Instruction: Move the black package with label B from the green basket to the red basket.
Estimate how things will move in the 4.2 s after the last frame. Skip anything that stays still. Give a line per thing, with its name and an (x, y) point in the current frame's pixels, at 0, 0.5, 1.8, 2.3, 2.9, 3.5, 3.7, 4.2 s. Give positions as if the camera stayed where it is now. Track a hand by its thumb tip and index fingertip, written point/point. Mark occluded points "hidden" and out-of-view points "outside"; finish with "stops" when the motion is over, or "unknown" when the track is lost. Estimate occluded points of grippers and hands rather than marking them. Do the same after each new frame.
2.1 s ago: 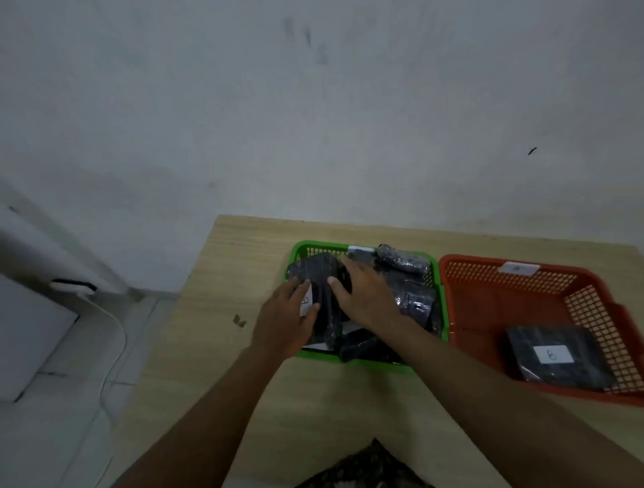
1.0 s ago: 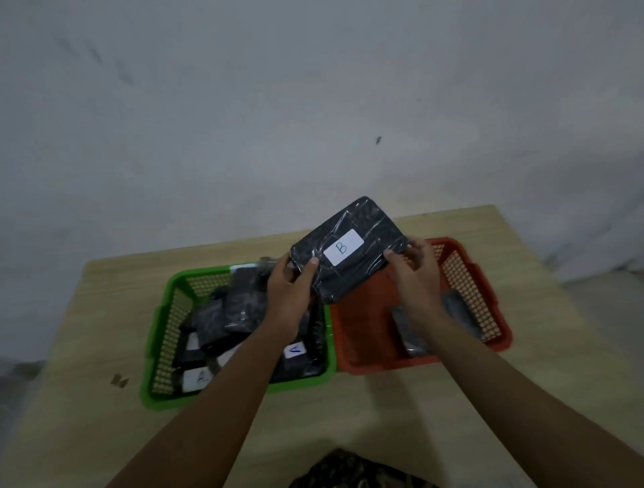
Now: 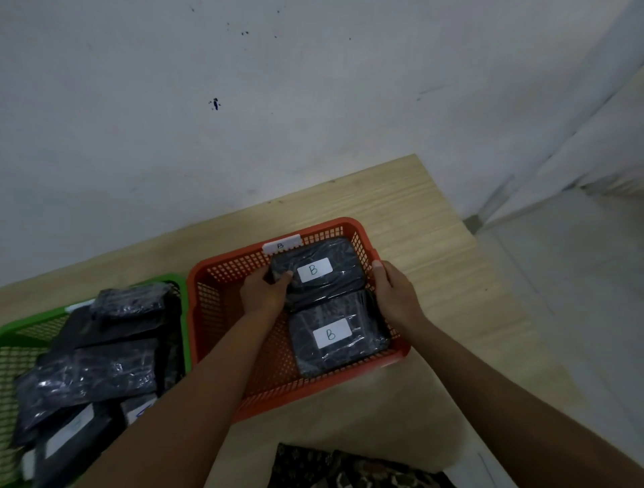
oblong black package labeled B: (109, 370) (109, 370) (133, 315) (203, 311) (359, 292) (353, 282) (365, 282) (365, 282)
left hand: (289, 270)/(283, 269) (271, 266)/(254, 252) (21, 363)/(21, 330) (155, 307)/(154, 298) (345, 270)/(336, 270) (318, 269)/(304, 251) (241, 278)/(232, 259) (89, 365)/(75, 330)
right hand: (377, 261)/(364, 274) (349, 262)/(359, 237) (149, 317)/(130, 336) (229, 317)/(227, 328) (385, 276)/(374, 276) (371, 274)/(371, 258) (302, 271)/(303, 248) (128, 352)/(119, 323)

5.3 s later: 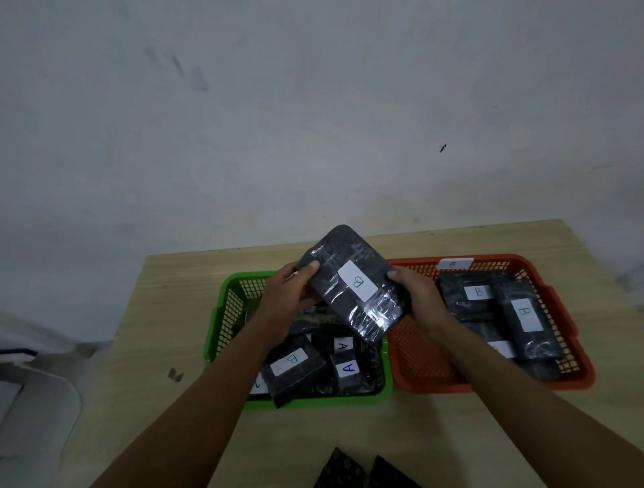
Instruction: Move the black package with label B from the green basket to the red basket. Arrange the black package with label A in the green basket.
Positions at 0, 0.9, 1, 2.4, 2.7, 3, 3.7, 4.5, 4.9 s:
wide flat black package labeled B: (354, 283) (422, 319) (421, 322) (426, 334) stops
small black package labeled B: (338, 280) (338, 280) (338, 280) (354, 273) (394, 264) (455, 263) (439, 275) (410, 285) (409, 287)
left hand: (318, 266)/(318, 264) (397, 312)/(388, 310) (396, 312)/(387, 304) (352, 262)/(347, 251) (380, 253)/(380, 255) (425, 284)/(420, 272) (423, 294)/(423, 289) (390, 289)/(383, 291) (393, 287)/(385, 300)
right hand: (386, 274)/(376, 273) (439, 321)/(444, 312) (438, 324)/(443, 315) (358, 269)/(351, 253) (412, 264)/(409, 251) (469, 262)/(470, 255) (448, 272)/(449, 260) (418, 283)/(430, 273) (414, 287)/(423, 276)

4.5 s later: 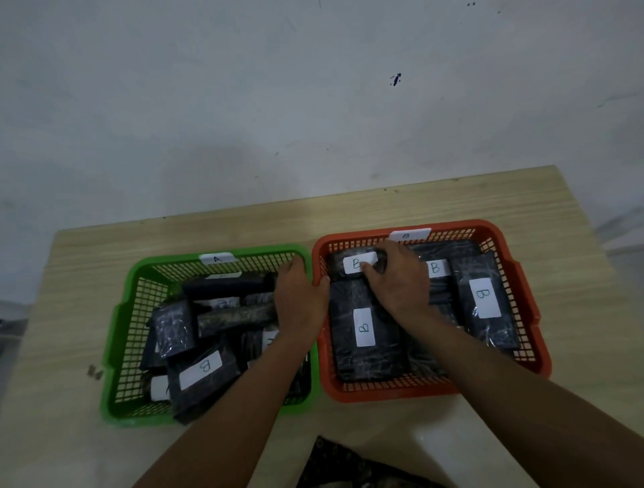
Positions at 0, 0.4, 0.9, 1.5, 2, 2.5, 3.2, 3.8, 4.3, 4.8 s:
slim dark package labeled B: (236, 318) (236, 318) (236, 322) (219, 300) (297, 297) (340, 293) (331, 296) stops
small rounded black package labeled B: (297, 338) (297, 338) (297, 338) (297, 338) (297, 338) (297, 338) (297, 338) (262, 325) (315, 325) (383, 298)
left hand: (326, 274)/(317, 278) (327, 274)/(315, 291) (227, 321)/(222, 299) (178, 289)/(195, 281) (260, 285)/(263, 279) (324, 296)/(304, 278) (285, 292)/(286, 285) (245, 307)/(248, 313) (286, 326)/(285, 299) (328, 309)/(315, 293)
right hand: (363, 263)/(379, 249) (358, 268)/(373, 252) (252, 331)/(246, 302) (243, 300)/(234, 303) (311, 309)/(310, 292) (347, 301)/(353, 295) (302, 325)/(312, 314) (277, 356)/(270, 340) (313, 343)/(316, 316) (382, 305)/(398, 295)

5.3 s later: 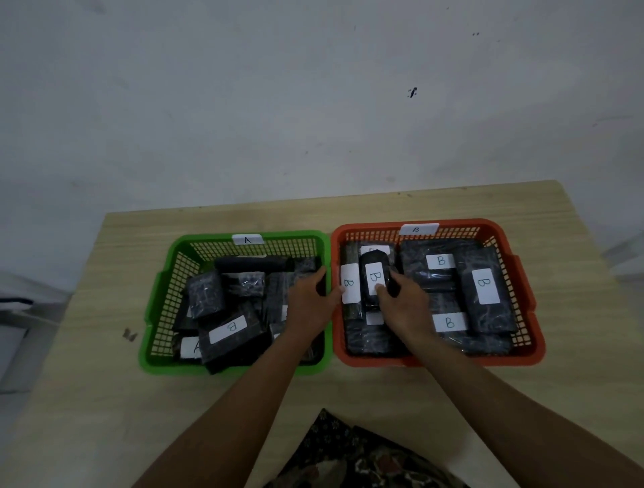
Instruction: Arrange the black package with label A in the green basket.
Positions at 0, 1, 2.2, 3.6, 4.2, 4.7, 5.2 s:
long black box labeled B: (254, 264) (254, 264) (248, 265) (421, 267) (409, 271) stops
narrow shiny black package labeled B: (245, 284) (245, 284) (245, 284) (245, 284) (245, 284) (245, 284) (225, 285)
small black package labeled A: (283, 333) (281, 321) hidden hidden hidden (292, 300) (292, 300)
left hand: (344, 284)/(326, 265) (266, 313)/(266, 295) (216, 266)/(217, 254) (368, 245)/(365, 225) (381, 227)/(381, 228) (295, 257)/(296, 242) (204, 295)/(204, 275)
right hand: (379, 282)/(379, 274) (277, 319)/(283, 293) (257, 253)/(273, 263) (428, 282)/(439, 269) (415, 281)/(417, 275) (328, 271)/(333, 258) (241, 294)/(245, 263)

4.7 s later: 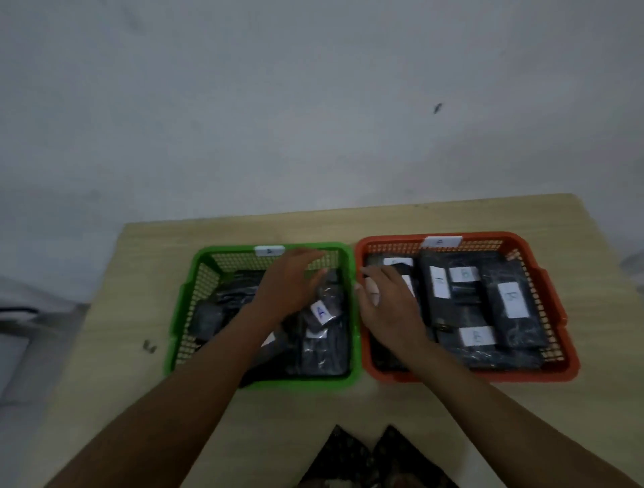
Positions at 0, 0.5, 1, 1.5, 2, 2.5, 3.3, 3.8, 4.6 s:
narrow shiny black package labeled B: (240, 293) (246, 298) (250, 293) (296, 302) (436, 337) (415, 353) stops
square black package labeled B: (267, 347) (267, 347) (267, 347) (267, 347) (267, 347) (267, 347) (258, 343) (285, 339) (486, 311)
left hand: (323, 270)/(322, 254) (230, 307)/(228, 287) (226, 265)/(233, 274) (284, 272)/(282, 262) (381, 303)/(364, 284) (366, 313)/(367, 304) (241, 334)/(227, 317) (266, 314)/(266, 304) (453, 277)/(439, 264)
right hand: (358, 284)/(361, 270) (266, 307)/(269, 275) (280, 297)/(272, 285) (314, 303)/(316, 281) (459, 341)/(453, 324) (429, 351)/(422, 335) (264, 334)/(290, 348) (282, 320)/(285, 290) (512, 314)/(527, 292)

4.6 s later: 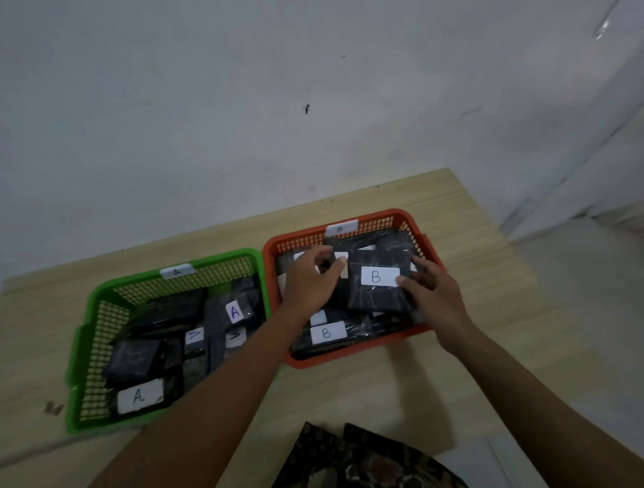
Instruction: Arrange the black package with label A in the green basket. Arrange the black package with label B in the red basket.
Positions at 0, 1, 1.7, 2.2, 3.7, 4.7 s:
square black package labeled B: (379, 280) (327, 248) stops
small square black package labeled B: (133, 360) (133, 360) (133, 360) (149, 353) (309, 284) (292, 305)
left hand: (343, 255)/(332, 247) (309, 227)/(306, 231) (234, 266)/(230, 263) (128, 362)/(122, 346) (267, 314)/(247, 297) (236, 337)/(229, 332)
right hand: (397, 276)/(407, 255) (343, 240)/(343, 229) (266, 261)/(269, 245) (152, 354)/(151, 328) (315, 283)/(328, 274) (270, 308)/(270, 287)

